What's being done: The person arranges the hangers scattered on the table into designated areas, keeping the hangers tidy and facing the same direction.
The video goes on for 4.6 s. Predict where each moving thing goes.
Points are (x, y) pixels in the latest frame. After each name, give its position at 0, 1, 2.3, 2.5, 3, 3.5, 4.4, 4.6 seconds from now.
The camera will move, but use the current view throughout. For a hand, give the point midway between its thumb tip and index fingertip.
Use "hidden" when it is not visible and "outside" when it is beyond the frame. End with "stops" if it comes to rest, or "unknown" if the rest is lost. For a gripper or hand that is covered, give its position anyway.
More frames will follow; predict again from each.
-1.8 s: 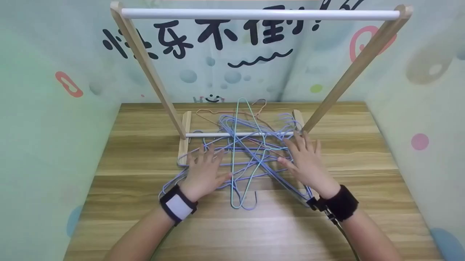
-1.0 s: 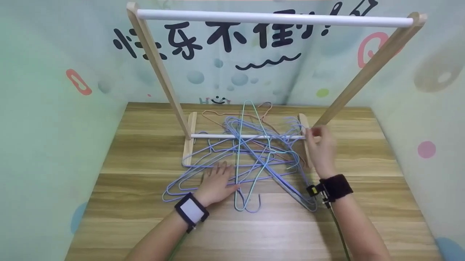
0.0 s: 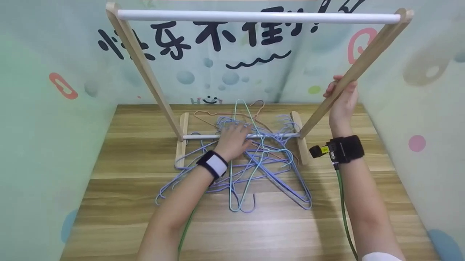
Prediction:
turquoise wire hanger: (245, 154) (245, 153) (194, 110) (178, 97) (161, 81) (157, 83) (153, 86) (153, 86)
left hand: (251, 129) (255, 134) (176, 103) (159, 88) (141, 65) (140, 67) (139, 73) (138, 74)
right hand: (343, 72) (341, 79) stops

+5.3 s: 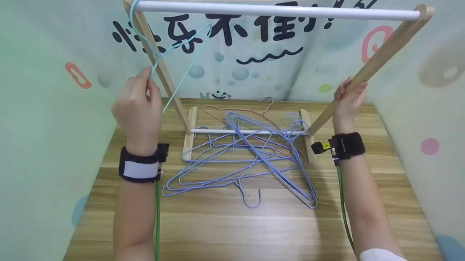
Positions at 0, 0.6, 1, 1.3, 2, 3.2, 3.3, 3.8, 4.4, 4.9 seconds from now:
blue wire hanger: (276, 151) (276, 151) (276, 151) (276, 151) (276, 151) (278, 150) (278, 150) (276, 149) (270, 142) (261, 137)
left hand: (149, 68) (148, 70) (175, 84) (264, 144) (281, 148) (295, 145) (296, 145) (295, 144) (287, 141) (275, 136)

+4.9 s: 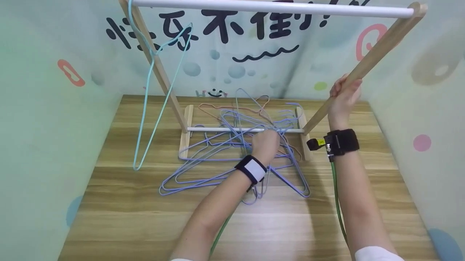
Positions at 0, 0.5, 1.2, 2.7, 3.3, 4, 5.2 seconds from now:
blue wire hanger: (258, 135) (269, 137) (242, 129) (185, 90) (185, 89) (184, 86) (187, 84)
left hand: (272, 134) (267, 123) (238, 114) (181, 66) (182, 67) (184, 68) (186, 64)
right hand: (347, 78) (347, 76) (338, 72) (331, 80) stops

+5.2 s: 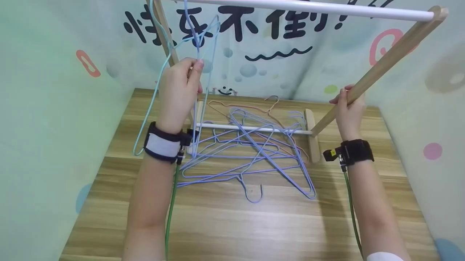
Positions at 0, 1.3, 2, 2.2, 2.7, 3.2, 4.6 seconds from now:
left hand: (202, 59) (200, 63) (197, 76) (196, 82) (189, 97) (191, 119) (205, 170)

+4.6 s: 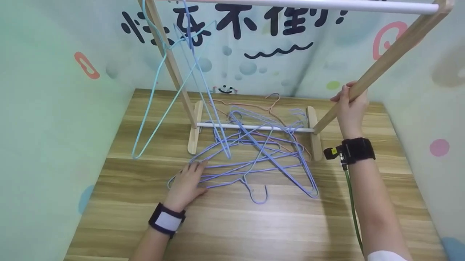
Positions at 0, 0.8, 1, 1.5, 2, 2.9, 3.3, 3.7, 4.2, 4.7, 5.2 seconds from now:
blue wire hanger: (240, 175) (252, 161) (256, 156) (268, 148) (274, 136) (255, 97) (246, 84) (239, 76) (234, 73) (231, 72) (229, 73)
left hand: (206, 170) (222, 173) (228, 175) (242, 182) (250, 174) (250, 139) (246, 123) (242, 112) (236, 107) stops

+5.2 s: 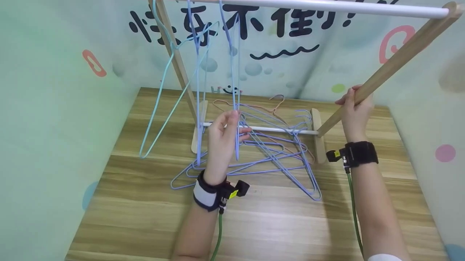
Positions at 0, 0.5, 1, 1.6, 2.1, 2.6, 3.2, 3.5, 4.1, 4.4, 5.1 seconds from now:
blue wire hanger: (235, 73) (234, 74) (231, 76) (226, 80) stops
left hand: (238, 108) (236, 110) (235, 109) (233, 113) (231, 117) (231, 126) (227, 143) (226, 146) (244, 161) (265, 170) (293, 160)

